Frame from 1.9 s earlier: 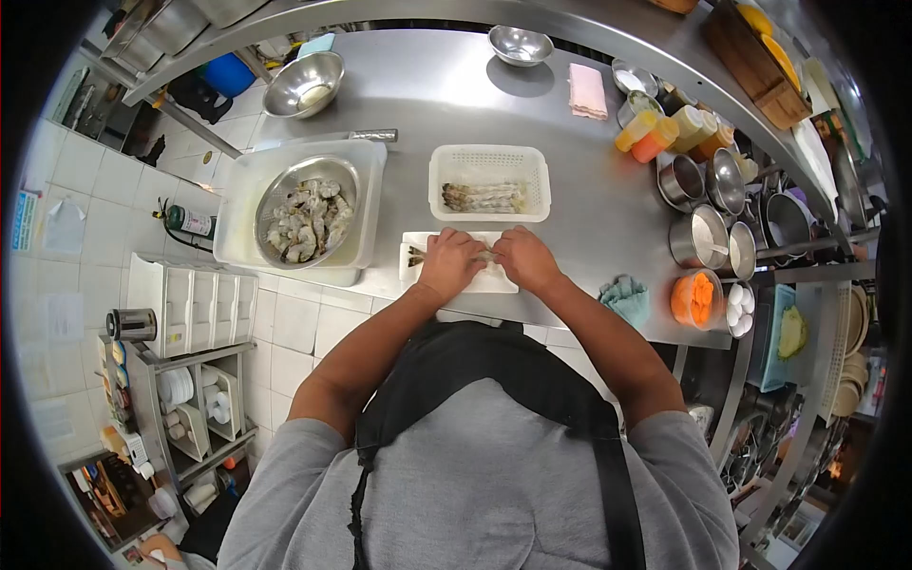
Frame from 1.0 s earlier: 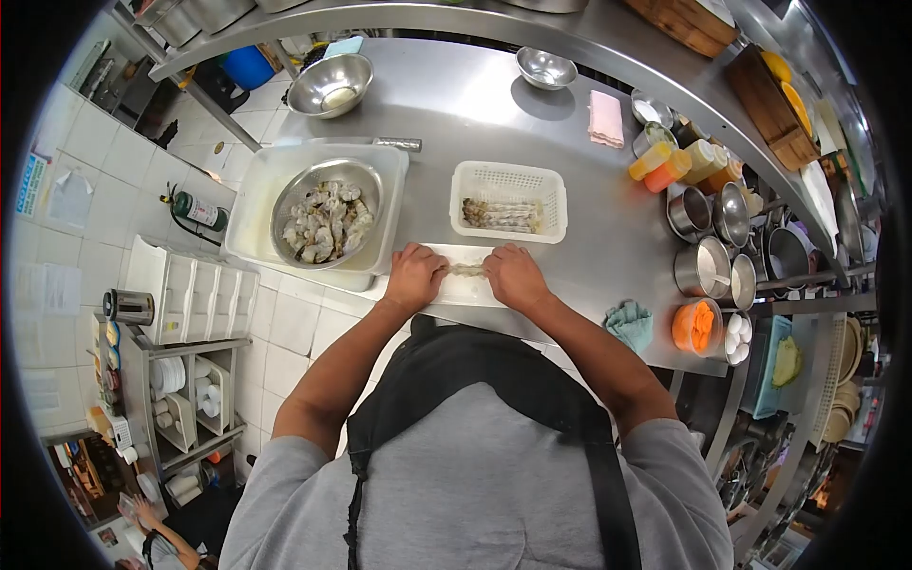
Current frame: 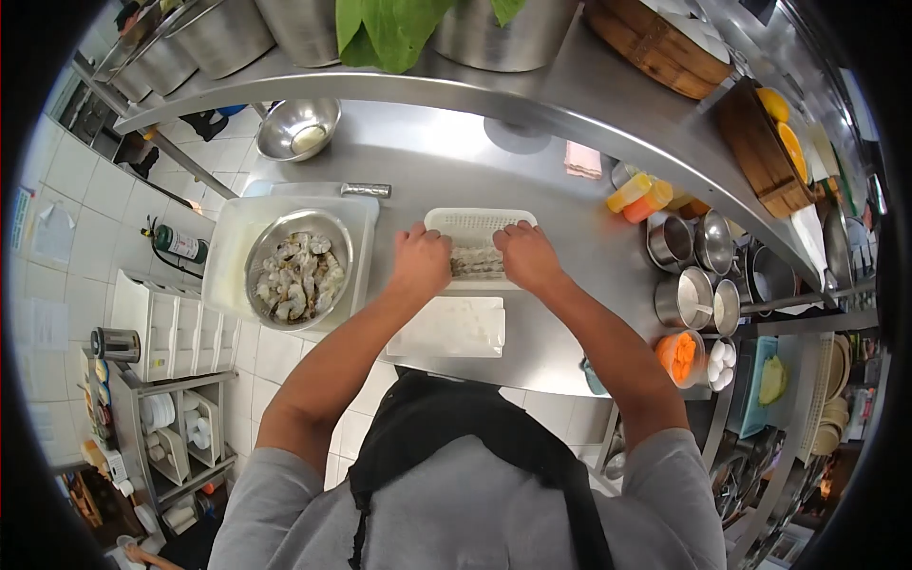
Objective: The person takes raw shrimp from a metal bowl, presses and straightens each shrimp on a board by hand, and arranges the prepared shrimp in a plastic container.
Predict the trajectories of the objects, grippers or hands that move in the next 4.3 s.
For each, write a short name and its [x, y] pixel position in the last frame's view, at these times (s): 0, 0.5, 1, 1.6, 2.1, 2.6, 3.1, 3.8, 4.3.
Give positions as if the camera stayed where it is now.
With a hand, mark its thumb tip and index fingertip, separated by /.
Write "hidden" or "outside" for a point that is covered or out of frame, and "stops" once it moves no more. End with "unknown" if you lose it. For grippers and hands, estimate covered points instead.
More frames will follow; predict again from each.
raw peeled shrimp: [475, 256] [478, 241] [482, 238] [480, 245] [471, 250] stops
raw peeled shrimp: hidden hidden hidden hidden hidden hidden [385, 291] [451, 326] [449, 330]
left hand: [440, 256]/[444, 254] [448, 238]/[451, 236] [453, 237]/[463, 229] [464, 257]/[475, 242] [386, 241]/[387, 217] [314, 268]/[299, 266] [401, 279]/[404, 272] [448, 337]/[452, 322] [452, 332]/[452, 331]
right hand: [509, 252]/[503, 248] [510, 244]/[507, 242] [510, 244]/[506, 242] [503, 257]/[491, 239] [513, 258]/[503, 242] [514, 299]/[509, 286] [453, 304]/[448, 276] [466, 337]/[463, 324] [468, 333]/[467, 332]

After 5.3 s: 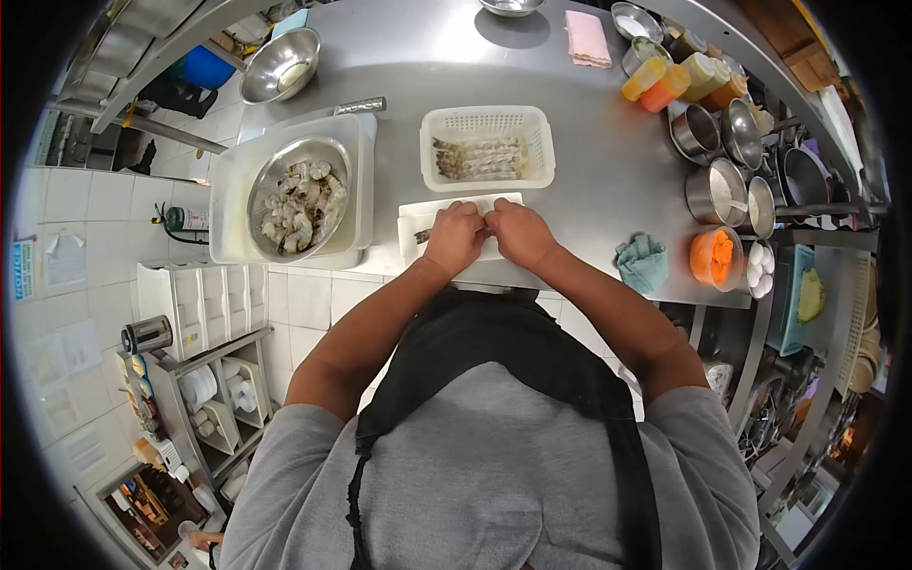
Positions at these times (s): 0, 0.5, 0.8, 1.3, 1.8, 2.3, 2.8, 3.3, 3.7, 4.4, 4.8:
raw peeled shrimp: [470, 231] [474, 230] [459, 230] [445, 234] [443, 234] [434, 239] [449, 230] [448, 234] [460, 230] [447, 235] [442, 237]
left hand: [484, 234]/[481, 233] [475, 237]/[472, 223] [453, 235]/[451, 223] [447, 239]/[446, 231] [447, 240]/[447, 237] [432, 244]/[433, 237] [431, 241]/[433, 237] [432, 241]/[432, 235] [451, 244]/[451, 229] [431, 242]/[431, 236] [430, 241]/[430, 236]
right hand: [499, 232]/[495, 229] [498, 230]/[496, 222] [482, 237]/[478, 221] [466, 242]/[463, 228] [458, 237]/[461, 235] [447, 246]/[448, 238] [445, 238]/[445, 236] [478, 238]/[477, 227] [490, 233]/[489, 225] [476, 238]/[478, 231] [474, 235]/[477, 230]

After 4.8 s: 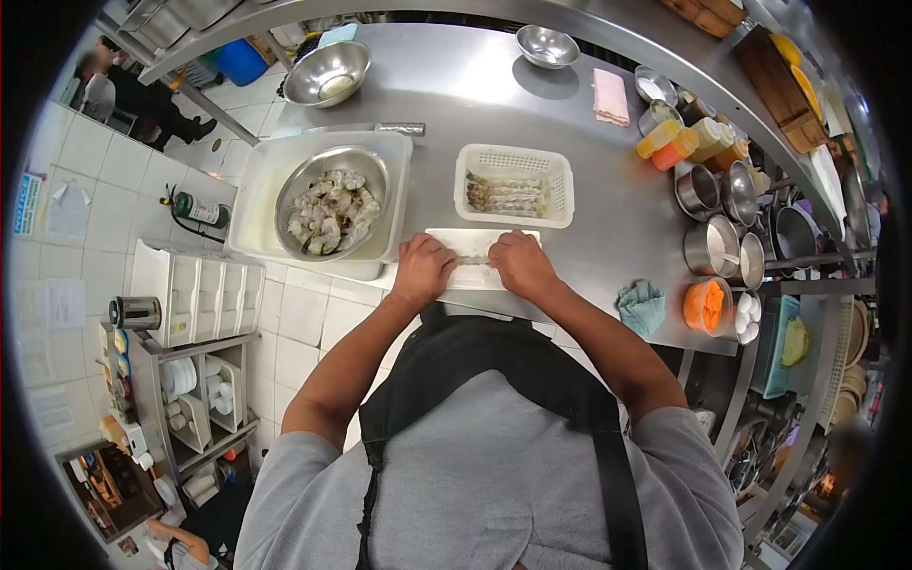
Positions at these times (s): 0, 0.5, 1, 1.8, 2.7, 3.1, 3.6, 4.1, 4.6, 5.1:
white perforated plastic basket: [514, 185] [514, 185] [514, 185] [511, 182] [508, 173] [515, 198] [526, 204] stops
raw peeled shrimp: [470, 261] [501, 216] [511, 179] [526, 225] stops
raw peeled shrimp: hidden hidden hidden hidden hidden hidden hidden [333, 186] [332, 177] [485, 241]
left hand: [451, 265]/[453, 261] [470, 217]/[470, 214] [483, 174]/[485, 175] [487, 144]/[490, 136] [441, 239]/[444, 238] [290, 217]/[290, 215] [304, 207]/[303, 198] [327, 183]/[329, 177] [339, 178]/[327, 169] [476, 250]/[473, 236]
right hand: [495, 265]/[497, 261] [537, 227]/[536, 220] [540, 180]/[535, 177] [518, 189]/[512, 179] [556, 199]/[565, 183] [564, 225]/[569, 211] [597, 232]/[615, 211] [579, 242]/[587, 224] [564, 263]/[567, 242] [479, 248]/[482, 231]

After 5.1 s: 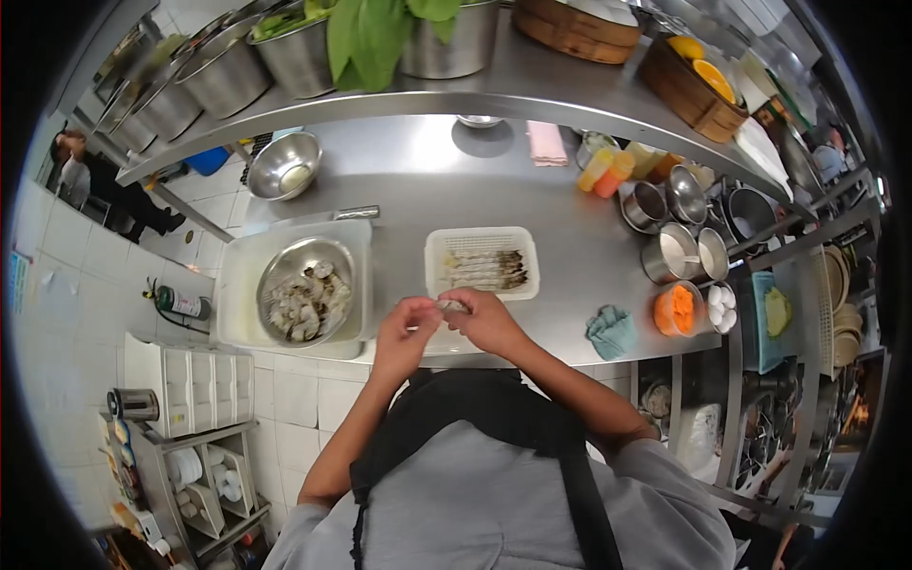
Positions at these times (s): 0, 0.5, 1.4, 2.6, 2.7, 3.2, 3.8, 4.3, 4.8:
raw peeled shrimp: [446, 306] [459, 333] [457, 325] [455, 327] [455, 327] [457, 326] stops
left hand: [439, 317]/[435, 304] [450, 343]/[450, 342] [447, 336]/[442, 323] [450, 332]/[450, 326] [449, 331]/[450, 326] [448, 334]/[450, 323] [458, 332]/[459, 327] stops
right hand: [441, 314]/[443, 298] [465, 338]/[461, 320] [472, 331]/[471, 322] [462, 331]/[465, 326] [463, 331]/[464, 327] [469, 332]/[468, 326] [470, 330]/[469, 329] [472, 332]/[472, 326] [477, 331]/[478, 326]

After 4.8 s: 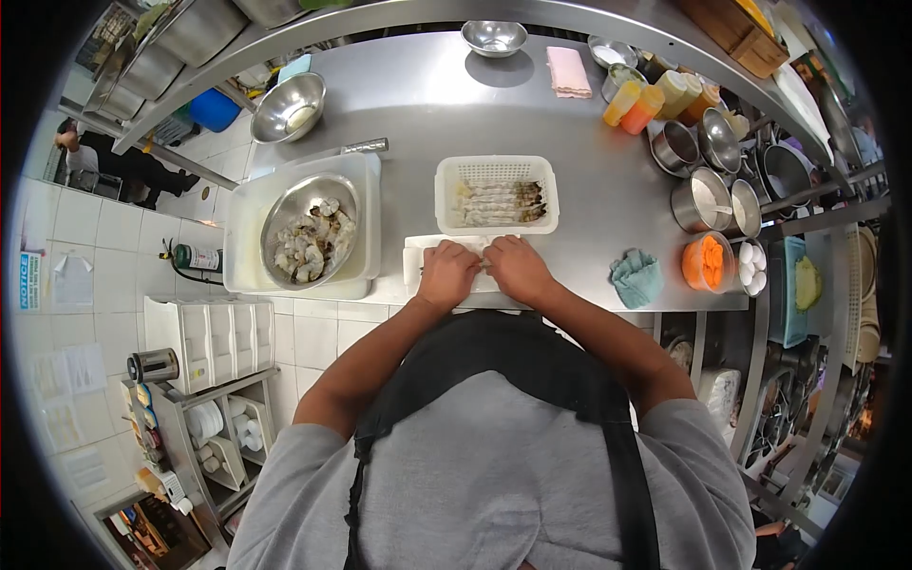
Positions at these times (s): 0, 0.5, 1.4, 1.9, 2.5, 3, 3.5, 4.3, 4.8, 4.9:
raw peeled shrimp: [477, 264] [476, 267] [451, 269] [451, 266] [439, 270] [441, 265] [464, 266] [444, 267] [451, 267] [456, 267]
left hand: [476, 271]/[475, 263] [489, 269]/[489, 258] [449, 272]/[446, 269] [451, 269]/[448, 266] [435, 271]/[435, 267] [433, 273]/[432, 269] [468, 275]/[470, 264] [429, 271]/[429, 262] [430, 273]/[431, 264] [431, 274]/[432, 269]
right hand: [491, 268]/[492, 263] [507, 267]/[505, 264] [459, 272]/[459, 266] [459, 270]/[460, 267] [444, 272]/[445, 267] [445, 271]/[446, 269] [493, 272]/[493, 264] [464, 272]/[467, 264] [478, 271]/[471, 263] [490, 273]/[486, 266]

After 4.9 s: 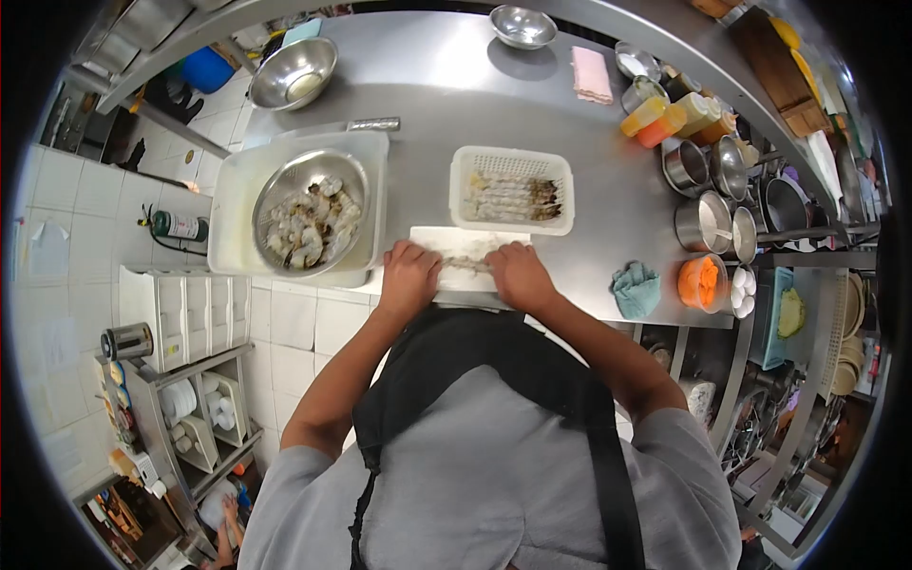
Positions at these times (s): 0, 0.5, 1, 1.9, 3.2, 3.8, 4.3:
raw peeled shrimp: [463, 264] [503, 203] [504, 214] [508, 224] [501, 217] stops
raw peeled shrimp: hidden hidden hidden hidden [308, 220] [470, 267] [481, 265]
left hand: [436, 268]/[438, 263] [475, 201]/[478, 198] [466, 212]/[468, 216] [489, 244]/[503, 226] [308, 230]/[304, 231] [454, 267]/[457, 254] [476, 274]/[480, 260]
right hand: [497, 272]/[493, 264] [539, 203]/[530, 201] [542, 212]/[538, 216] [543, 251]/[534, 228] [544, 255]/[538, 230] [484, 282]/[484, 264] [494, 274]/[492, 263]

